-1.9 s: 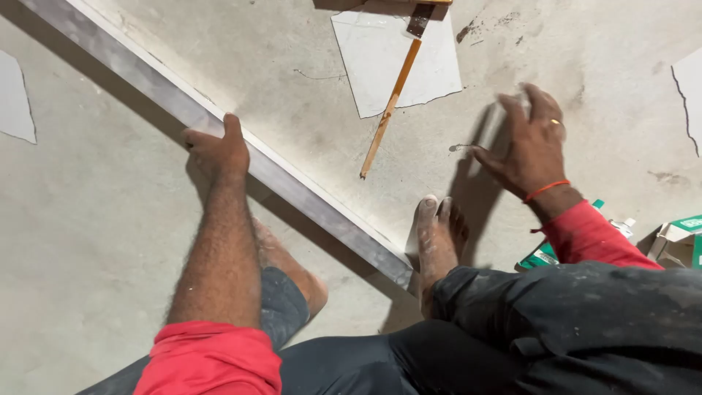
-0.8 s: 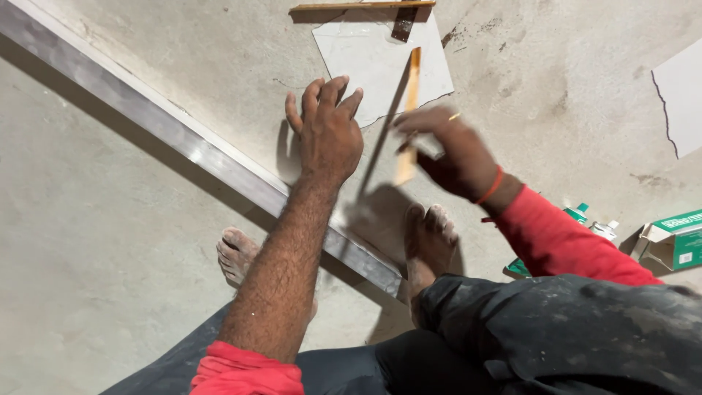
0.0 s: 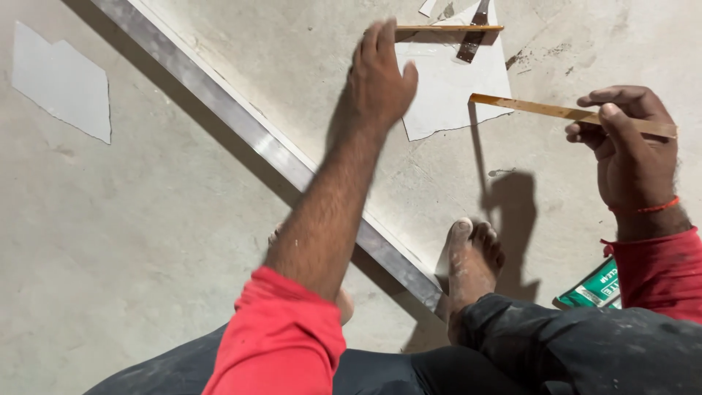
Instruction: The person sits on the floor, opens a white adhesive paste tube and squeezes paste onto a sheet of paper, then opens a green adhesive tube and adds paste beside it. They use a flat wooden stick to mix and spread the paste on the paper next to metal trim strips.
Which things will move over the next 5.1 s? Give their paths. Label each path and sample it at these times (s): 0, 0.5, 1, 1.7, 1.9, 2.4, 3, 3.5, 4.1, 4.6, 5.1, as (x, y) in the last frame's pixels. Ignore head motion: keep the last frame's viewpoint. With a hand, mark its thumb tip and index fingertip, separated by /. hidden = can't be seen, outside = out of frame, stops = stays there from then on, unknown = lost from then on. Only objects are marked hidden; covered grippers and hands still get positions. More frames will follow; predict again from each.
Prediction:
flat wooden stick with amber tip: (573, 114) (573, 108) (585, 63) (540, 112) (540, 112) (540, 112) (540, 112) (540, 112) (540, 112) (534, 110) (495, 132)
thin wooden stick: (433, 29) (439, 30) (449, 10) (415, 83) stops
white mixing sheet: (455, 77) (475, 57) (485, 35) (457, 86) stops
dark metal scraper blade: (474, 35) (470, 14) outside (421, 55) stops
white adhesive tube: outside outside outside outside (687, 308) outside (513, 184) (500, 183) (499, 173) (462, 149) (457, 140)
small white tube cap: outside outside outside outside (694, 278) outside (477, 126) (464, 135) (463, 122) (465, 101) (461, 93)
left hand: (409, 60)/(385, 17) (383, 54)/(380, 41) (401, 72)/(399, 55) unknown
right hand: (608, 106)/(602, 101) (604, 137)/(607, 123) (601, 106)/(598, 107) (589, 237)/(613, 222) (639, 306)/(676, 318) outside (518, 204)/(496, 158) (500, 208)/(487, 162) (497, 202)/(482, 159) (555, 140)/(579, 117) (527, 174)/(531, 156)

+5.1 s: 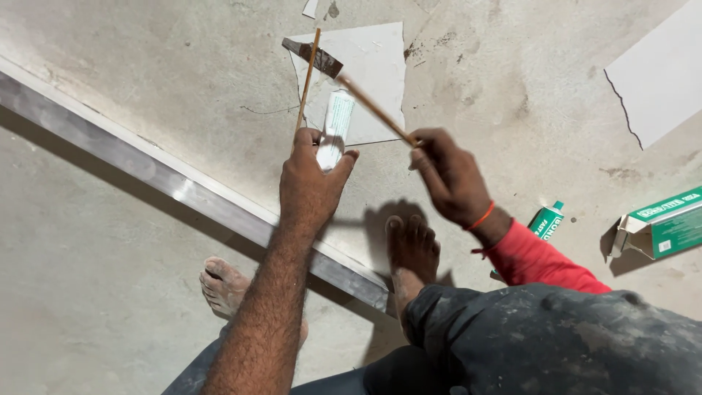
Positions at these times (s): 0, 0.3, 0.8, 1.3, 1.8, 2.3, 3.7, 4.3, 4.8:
flat wooden stick with amber tip: (386, 118) (370, 135) (385, 124) (374, 125) (368, 121) (380, 127) (401, 120) (409, 116) (412, 106)
white adhesive tube: (335, 132) (332, 132) (329, 126) (326, 123) (330, 123) (318, 123) (331, 131) (343, 138) (329, 135)
small white tube cap: (342, 87) (340, 83) (331, 70) (327, 68) (329, 68) (330, 73) (354, 89) (378, 118) (351, 95)
left hand: (353, 155)/(321, 140) (350, 153)/(318, 139) (350, 144)/(320, 134) (346, 140)/(316, 134) (353, 143)/(324, 137) (331, 145)/(299, 129) (343, 151)/(315, 130) (326, 159)/(319, 126) (337, 152)/(307, 133)
right hand: (418, 153)/(419, 136) (399, 169)/(399, 153) (408, 166)/(405, 154) (401, 165)/(394, 138) (392, 164)/(389, 129) (411, 169)/(407, 133) (424, 147)/(425, 129) (435, 144)/(431, 123) (433, 136)/(435, 115)

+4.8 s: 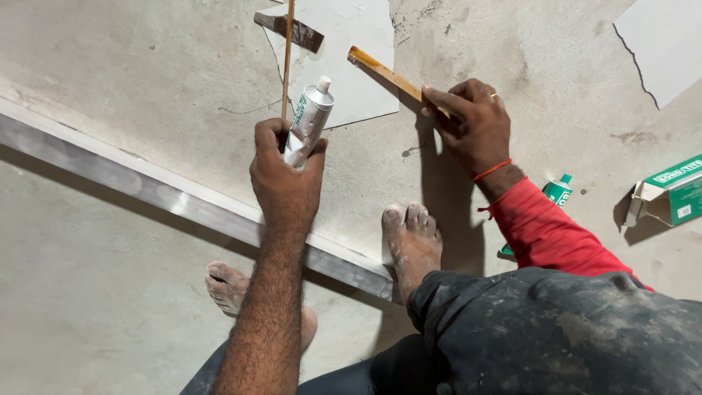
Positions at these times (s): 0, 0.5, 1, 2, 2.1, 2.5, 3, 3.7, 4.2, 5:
flat wooden stick with amber tip: (401, 83) (411, 84) (418, 93) stops
white adhesive tube: (306, 129) (305, 129) (367, 134) (383, 132) (381, 129) (376, 119) (362, 125) (387, 120) (395, 114) (392, 111)
small white tube cap: (324, 83) (311, 77) (336, 94) (335, 111) (334, 109) (304, 101) (286, 110) (309, 109) (324, 95) (318, 102)
left hand: (322, 143)/(287, 127) (328, 142)/(294, 130) (341, 151)/(317, 112) (335, 106)/(331, 109) (339, 100)/(329, 118) (309, 92)/(309, 102) (296, 99)/(289, 114) (310, 104)/(310, 120) (315, 103)/(314, 94) (297, 120)/(296, 117)
right hand: (426, 115)/(426, 92) (433, 115)/(437, 86) (384, 149)/(368, 130) (394, 168)/(386, 121) (397, 169)/(390, 117) (419, 145)/(412, 129) (421, 139)/(407, 128) (428, 133)/(426, 122) (433, 121)/(434, 114) (415, 109)/(419, 102)

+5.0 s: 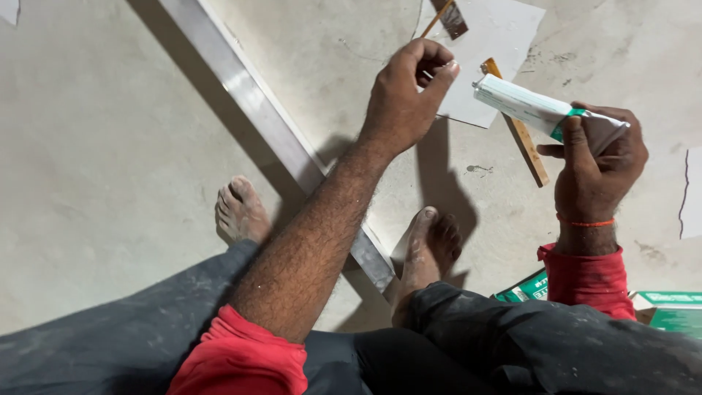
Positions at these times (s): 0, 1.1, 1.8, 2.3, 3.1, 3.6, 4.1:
white adhesive tube: (543, 112) (560, 92) (561, 85) (546, 95) (534, 98) (536, 96) (529, 94)
small white tube cap: (453, 66) (416, 81) (414, 77) stops
left hand: (450, 66)/(444, 64) (413, 91)/(408, 79) (548, 64)/(564, 28) (550, 103)/(518, 98) (552, 127)/(536, 124) (551, 126)/(544, 126) (549, 115)/(542, 123)
right hand: (571, 121)/(576, 117) (592, 97)/(600, 87) (605, 84)/(598, 64) (607, 109)/(587, 84) (570, 114)/(564, 113) (570, 113)/(568, 114) (560, 114)/(559, 115)

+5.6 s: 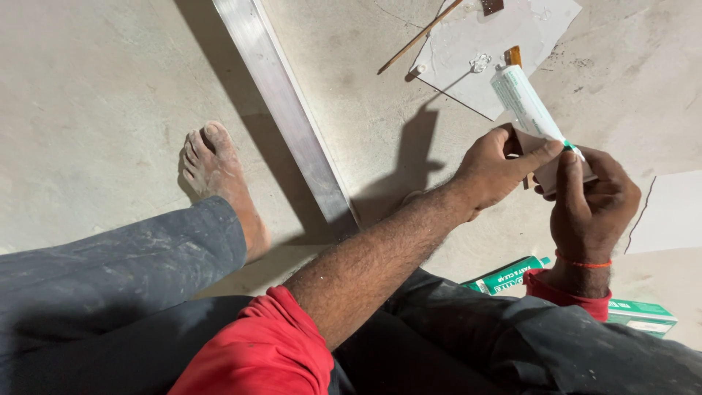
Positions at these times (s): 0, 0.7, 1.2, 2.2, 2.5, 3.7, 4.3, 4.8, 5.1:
white adhesive tube: (535, 121) (523, 116) (527, 112) (517, 120) (514, 120) (522, 119) (473, 126) (552, 137) (538, 140)
small white tube cap: (421, 69) (421, 69) (421, 69) (421, 69) (421, 69) (415, 78) (442, 76) (468, 74) (537, 72)
left hand: (556, 149)/(534, 147) (550, 137)/(524, 145) (548, 130)/(527, 143) (543, 139)/(518, 126) (553, 127)/(528, 127) (432, 98)/(427, 73) (418, 76)/(420, 62) (488, 81)/(486, 68) (574, 77)/(558, 69)
right hand: (568, 153)/(560, 155) (510, 165)/(549, 150) (507, 164)/(551, 144) (492, 176)/(538, 151) (491, 179)/(543, 156) (519, 146)/(535, 99) (502, 111)/(498, 116) (526, 172)/(566, 135) (514, 180)/(552, 136)

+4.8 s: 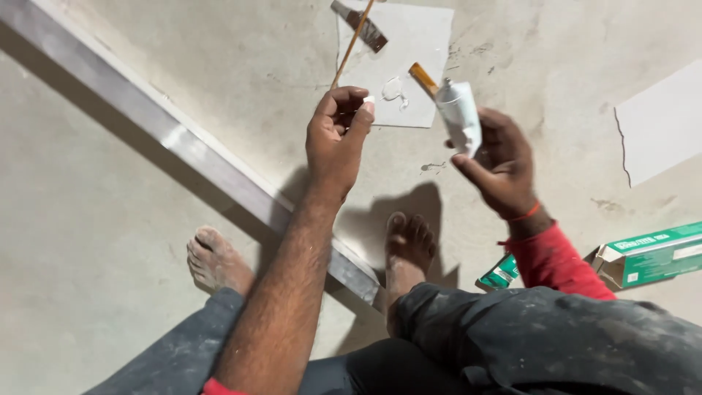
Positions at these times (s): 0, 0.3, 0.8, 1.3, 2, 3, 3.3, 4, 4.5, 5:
white adhesive tube: (461, 118) (446, 129) (424, 107) (417, 106) (478, 123) (471, 123) (454, 118) (452, 116) (442, 104) (442, 102)
small white tube cap: (369, 101) (406, 81) (381, 134) (369, 132) (442, 75) (423, 153) stops
left hand: (370, 108)/(366, 97) (404, 88)/(403, 80) (384, 136)/(375, 133) (372, 134)/(367, 129) (455, 81)/(447, 70) (484, 165)/(452, 128) (481, 145)/(452, 134) (479, 143)/(456, 131) (479, 161)/(457, 119) (479, 162)/(468, 129)
right hand: (455, 159)/(473, 111) (444, 172)/(458, 120) (450, 115)/(437, 99) (439, 116)/(433, 106) (473, 168)/(487, 112) (470, 174)/(481, 117) (454, 179)/(472, 126) (456, 177)/(462, 134) (457, 180)/(454, 139) (460, 178)/(460, 133)

